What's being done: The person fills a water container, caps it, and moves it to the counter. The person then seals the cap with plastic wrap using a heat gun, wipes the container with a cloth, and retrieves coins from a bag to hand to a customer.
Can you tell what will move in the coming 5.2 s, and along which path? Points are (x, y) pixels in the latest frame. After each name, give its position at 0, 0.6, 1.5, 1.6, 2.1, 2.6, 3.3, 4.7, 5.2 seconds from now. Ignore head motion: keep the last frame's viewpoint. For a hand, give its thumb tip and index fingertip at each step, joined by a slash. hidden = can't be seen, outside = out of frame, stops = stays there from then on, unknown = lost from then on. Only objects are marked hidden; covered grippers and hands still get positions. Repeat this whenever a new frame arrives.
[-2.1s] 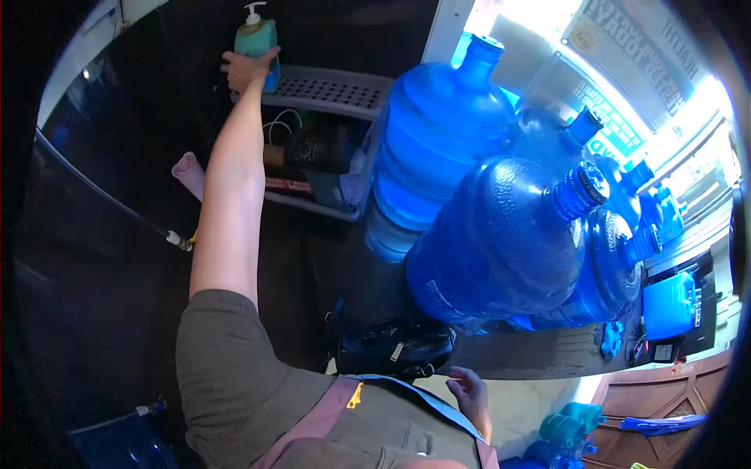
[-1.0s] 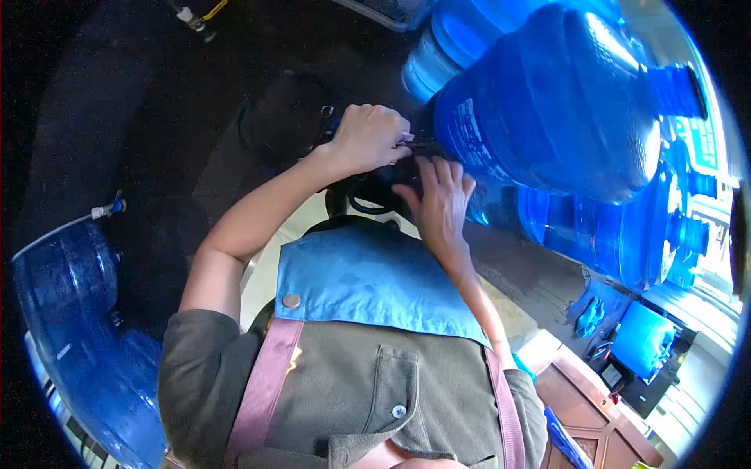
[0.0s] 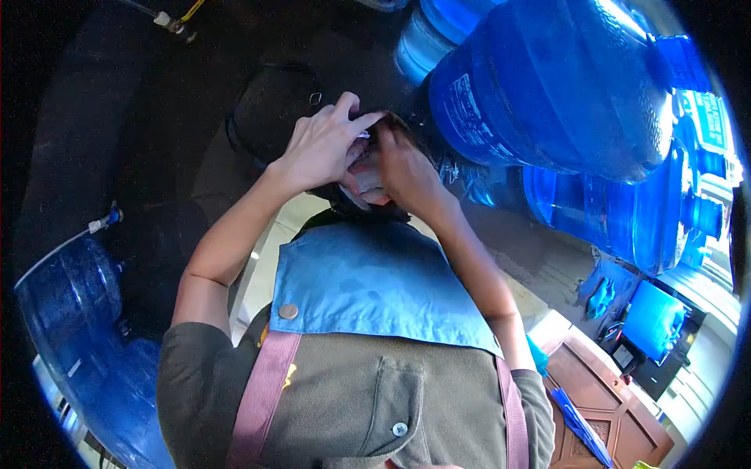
black handbag: (370, 182) (364, 181) (369, 170) (372, 168) (374, 170) (371, 179) (371, 178) (384, 195) (384, 195)
handful of coins: hidden hidden hidden hidden hidden (371, 160) (380, 151) (386, 163) (378, 163)
folded purple banknote: (363, 135) (368, 140) (359, 144) (358, 145) (354, 147) (359, 138) (352, 150) (335, 150) (347, 141)
left hand: (352, 178)/(379, 117) (357, 149)/(376, 123) (346, 133)/(365, 127) (346, 135)/(367, 127) (338, 146)/(339, 139) (340, 143)/(354, 135) (351, 150)/(358, 142) (362, 146)/(373, 135) (365, 137)/(378, 123)
right hand: (381, 162)/(385, 163) (383, 192)/(394, 190) (387, 153)/(385, 129) (386, 151)/(388, 136) (384, 160)/(383, 142) (368, 165)/(358, 148) (385, 151)/(374, 139) (395, 142)/(374, 146) (402, 139)/(370, 142)

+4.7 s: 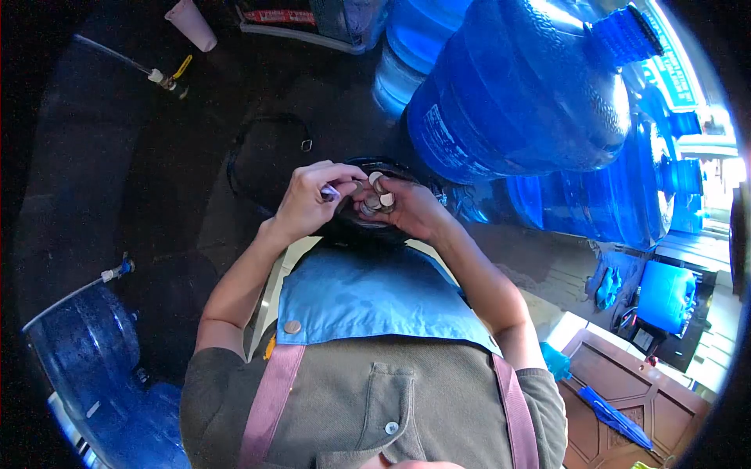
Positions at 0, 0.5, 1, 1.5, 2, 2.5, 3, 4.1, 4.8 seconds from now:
black handbag: (366, 217) (366, 217) (366, 217) (366, 217) (366, 217) (366, 217) (366, 217) outside outside
folded purple banknote: (330, 191) (339, 181) (354, 201) (362, 199) (333, 188) (357, 204) hidden hidden hidden
left hand: (353, 185)/(361, 174) (354, 176)/(364, 163) (366, 195)/(375, 194) (370, 199)/(380, 194) (363, 196)/(366, 188) (377, 201)/(385, 163) (342, 211)/(328, 141) (304, 16)/(301, 12) outside
right hand: (382, 177)/(364, 183) (387, 173)/(360, 180) (391, 172)/(368, 179) (388, 179)/(370, 184) (390, 186)/(372, 184) (407, 173)/(383, 180) (419, 241)/(440, 181) unknown

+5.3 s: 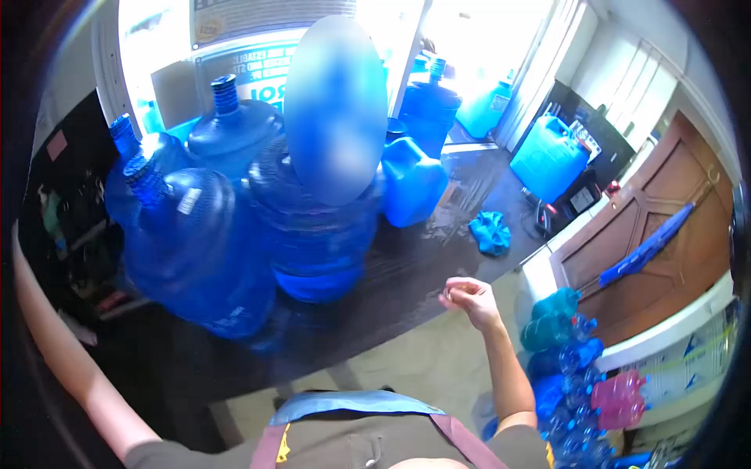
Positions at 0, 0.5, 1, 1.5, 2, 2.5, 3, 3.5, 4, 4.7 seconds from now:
handful of coins: hidden (514, 195) (513, 159) (497, 102) (484, 99) (491, 103) (501, 105) (498, 110) (492, 105) (490, 107)
left hand: (68, 218)/(49, 180) (383, 83)/(367, 50) (342, 16)/outside outside (414, 5)/outside (445, 83)/(427, 36) (500, 208)/(478, 198) unknown
right hand: (453, 290)/(449, 282) (535, 191)/(516, 182) (514, 156)/(506, 152) (497, 101)/(494, 96) (483, 97)/(480, 94) (489, 97)/(488, 95) (499, 102)/(496, 99) (495, 105)/(493, 106) stops

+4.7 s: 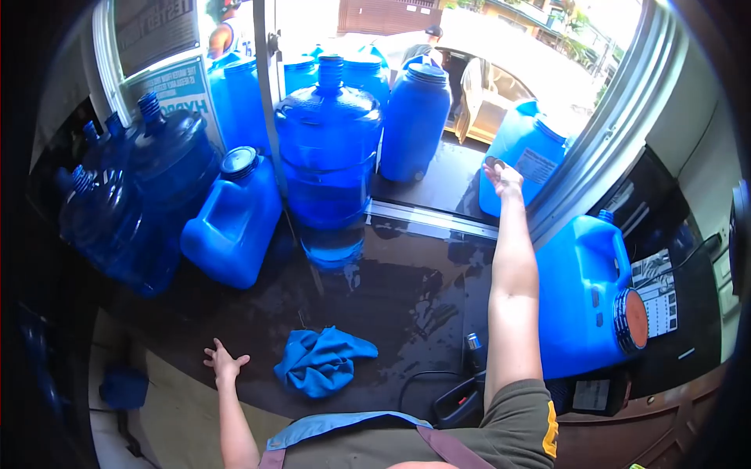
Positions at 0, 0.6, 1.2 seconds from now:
handful of coins: (494, 164) (493, 167) (484, 182)
right hand: (497, 164)/(494, 159) (491, 168)/(490, 162) (487, 177)/(486, 176)

